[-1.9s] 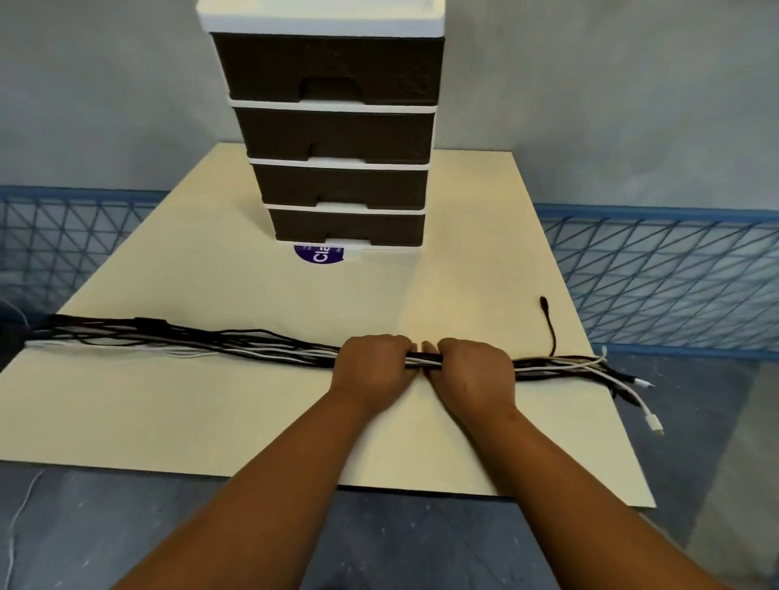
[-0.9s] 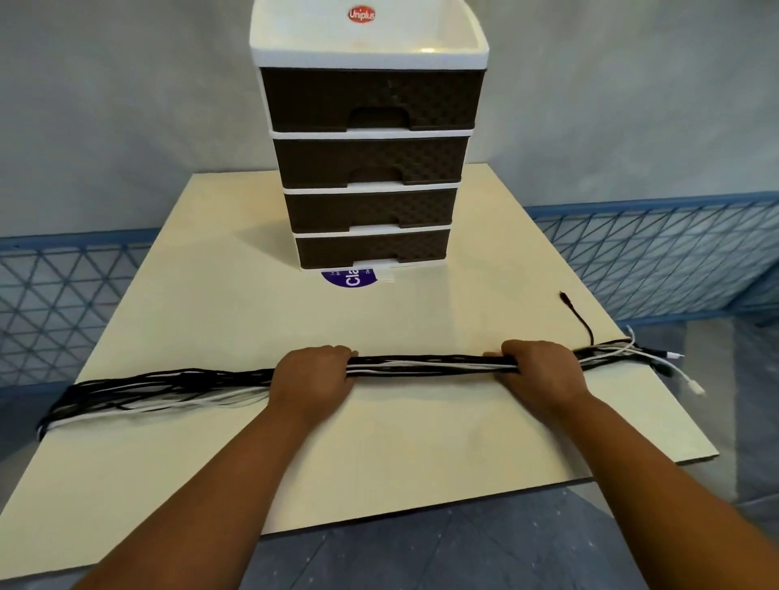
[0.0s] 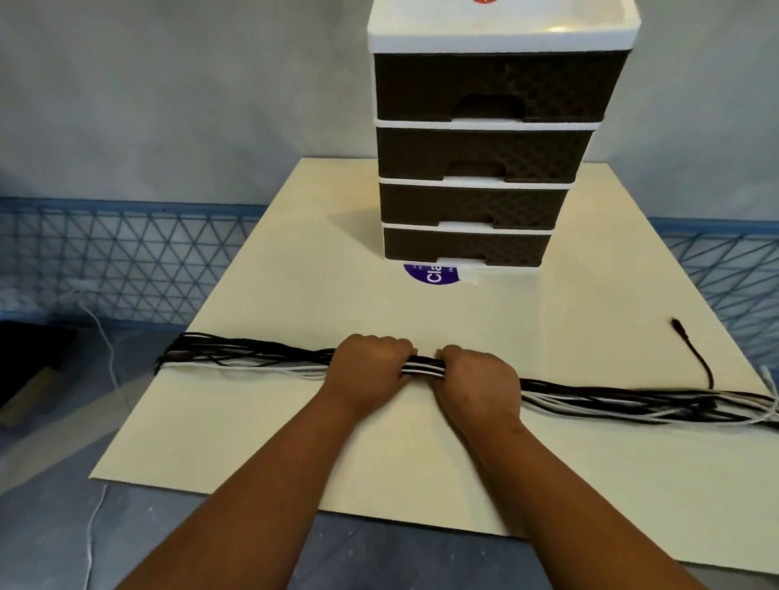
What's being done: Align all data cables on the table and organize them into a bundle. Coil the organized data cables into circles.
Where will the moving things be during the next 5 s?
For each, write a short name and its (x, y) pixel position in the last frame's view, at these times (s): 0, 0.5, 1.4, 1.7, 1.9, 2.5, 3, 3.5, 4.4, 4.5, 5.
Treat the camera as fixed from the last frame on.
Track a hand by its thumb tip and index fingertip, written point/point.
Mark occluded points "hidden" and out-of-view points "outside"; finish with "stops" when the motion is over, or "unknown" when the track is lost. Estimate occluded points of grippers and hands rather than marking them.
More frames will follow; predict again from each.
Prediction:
bundle of black and white data cables: (463, 373) (441, 368) (372, 363) (332, 373) (293, 377) (294, 426) outside outside outside outside outside
left hand: (402, 372)/(390, 369) (305, 355)/(290, 347) (233, 349)/(230, 345) (215, 355)/(202, 354) (191, 367)/(182, 365) (93, 424)/(58, 436) (192, 293)/(156, 363) (310, 255)/(299, 328) (422, 577)/outside (394, 531)/outside outside
right hand: (439, 364)/(441, 363) (434, 368)/(440, 355) (277, 385)/(312, 313) (248, 366)/(262, 362) (226, 371)/(238, 374) (281, 433)/(276, 433) outside outside unknown

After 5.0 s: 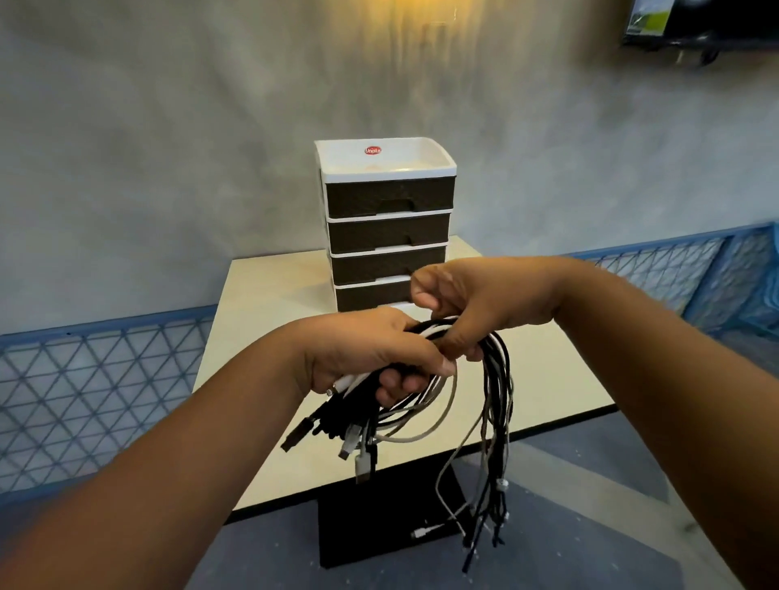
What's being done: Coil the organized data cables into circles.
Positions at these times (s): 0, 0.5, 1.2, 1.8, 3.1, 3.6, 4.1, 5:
bundle of black and white data cables: (420, 383) (458, 320) (476, 262) (473, 331) (504, 346) (514, 354) (489, 332) (439, 251)
left hand: (448, 373)/(445, 377) (460, 272)/(459, 263) (464, 195)/(467, 208) (472, 249)/(461, 259) (542, 372)/(534, 350) (521, 339)/(523, 338) (484, 322)/(480, 305) (421, 229)/(419, 232)
right hand: (441, 350)/(432, 305) (513, 334)/(512, 332) (505, 389)/(537, 408) (513, 352)/(515, 338) (523, 346)/(521, 282) (526, 340)/(502, 308) (496, 298)/(477, 282) (541, 325)/(483, 348)

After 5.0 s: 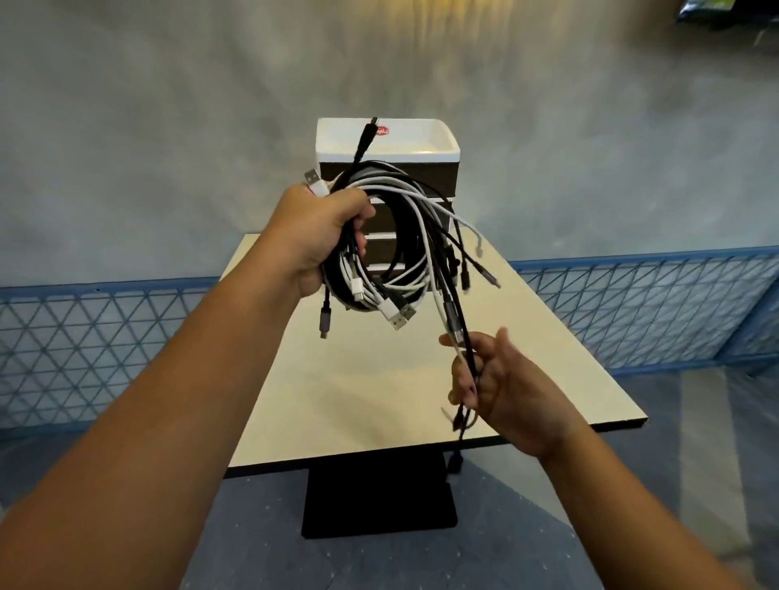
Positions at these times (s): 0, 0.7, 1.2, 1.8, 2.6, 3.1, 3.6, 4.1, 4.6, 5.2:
bundle of black and white data cables: (383, 240) (396, 248) (372, 252) (372, 258) (448, 308) (443, 321) (436, 315) (429, 332) (410, 315) (393, 310)
left hand: (367, 214)/(358, 217) (367, 218)/(354, 227) (343, 229)/(337, 239) (343, 236)/(340, 244) (437, 276)/(438, 284) (423, 289)/(429, 295) (420, 297)/(431, 281) (408, 306)/(413, 305) (388, 282)/(392, 280) (377, 275)/(383, 277)
right hand: (484, 329)/(432, 347) (494, 294)/(490, 297) (493, 354)/(480, 371) (556, 278)/(561, 274) (496, 259)/(477, 251) (485, 278)/(464, 264) (433, 298)/(419, 321) (447, 320)/(429, 336) (445, 342)/(428, 369) (543, 328)/(541, 310)

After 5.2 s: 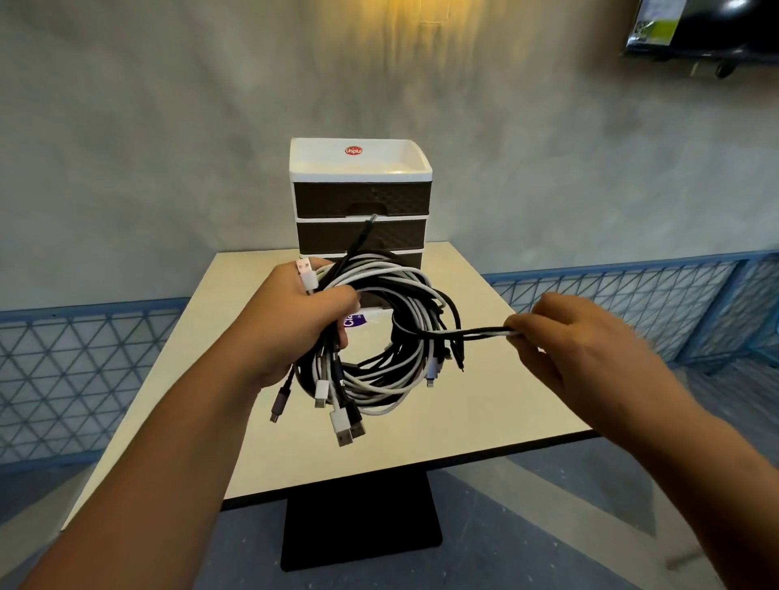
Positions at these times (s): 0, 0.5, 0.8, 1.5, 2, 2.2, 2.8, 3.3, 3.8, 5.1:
bundle of black and white data cables: (371, 332) (425, 352) (417, 349) (403, 354) (370, 350) (358, 343) (325, 328) (314, 325) (338, 356) (386, 368)
left hand: (355, 298)/(361, 300) (412, 316)/(410, 322) (397, 310)/(386, 326) (382, 320)/(376, 335) (352, 315)/(344, 329) (331, 308)/(326, 320) (299, 299)/(286, 308) (286, 297)/(276, 306) (324, 334)/(320, 338) (411, 355)/(395, 374)
right hand: (519, 345)/(516, 327) (469, 356)/(446, 347) (491, 341)/(429, 338) (458, 308)/(420, 303) (416, 302)/(363, 312) (429, 285)/(355, 315) (396, 286)/(328, 314) (397, 296)/(316, 316) (379, 332)/(346, 349) (398, 367)/(390, 371)

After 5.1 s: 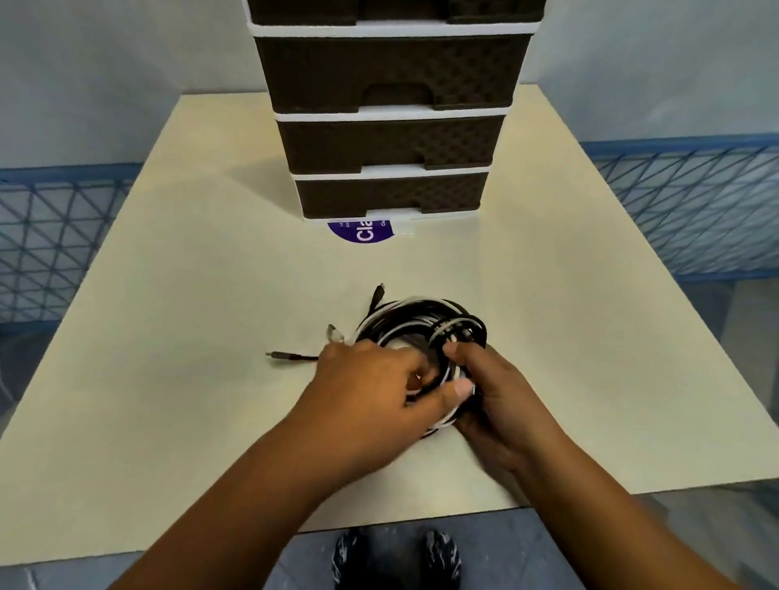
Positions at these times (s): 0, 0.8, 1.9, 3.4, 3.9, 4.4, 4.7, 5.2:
bundle of black and white data cables: (416, 359) (406, 363) (408, 363) (409, 363) (407, 367) (404, 371) stops
left hand: (468, 369)/(432, 376) (443, 427)/(430, 397) (401, 426)/(407, 404) (401, 383)/(404, 386) (407, 394)/(415, 385) (330, 349)/(328, 340) (374, 331)/(359, 357) (393, 318)/(379, 295)
right hand: (439, 352)/(424, 346) (437, 414)/(417, 388) (408, 418)/(407, 405) (416, 390)/(414, 405) (430, 402)/(408, 374) (462, 339)/(460, 328) (445, 324)/(432, 323) (403, 289)/(385, 278)

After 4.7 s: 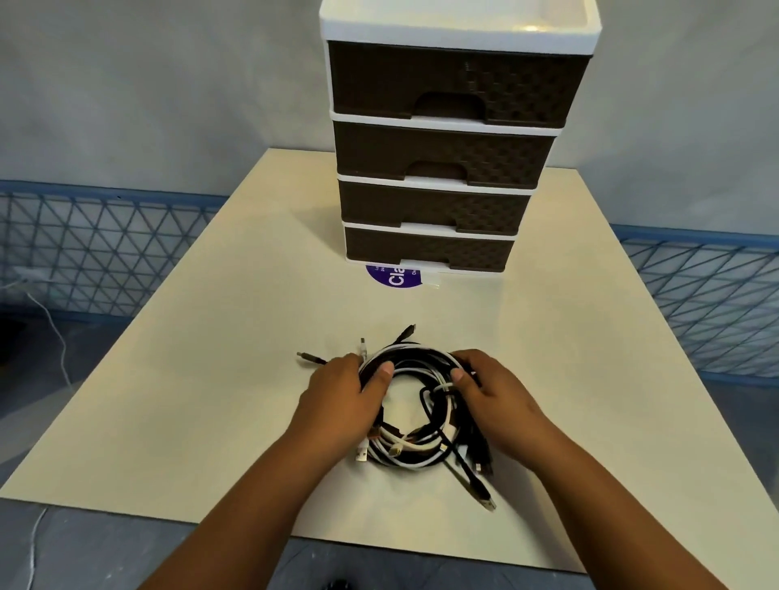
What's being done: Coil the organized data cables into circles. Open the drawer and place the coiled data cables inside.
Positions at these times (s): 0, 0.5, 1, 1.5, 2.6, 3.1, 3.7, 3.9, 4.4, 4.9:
brown plastic drawer: (432, 208) (432, 208) (432, 208) (432, 208) (433, 206) (434, 211) (435, 269) stops
left hand: (387, 362)/(370, 384) (407, 354)/(398, 332) (349, 317)/(340, 314) (379, 361)/(361, 363) (428, 122)/outside (423, 118)/(417, 1) (426, 121)/outside (430, 91)/outside (380, 346)/(357, 367) (390, 390)/(367, 344)
right hand: (452, 367)/(441, 365) (419, 329)/(406, 318) (422, 357)/(430, 321) (438, 361)/(432, 337) (423, 202)/(417, 210) (424, 202)/(416, 219) (431, 267)/(417, 275) (448, 293)/(437, 292) (462, 394)/(502, 438) (430, 394)/(464, 406)

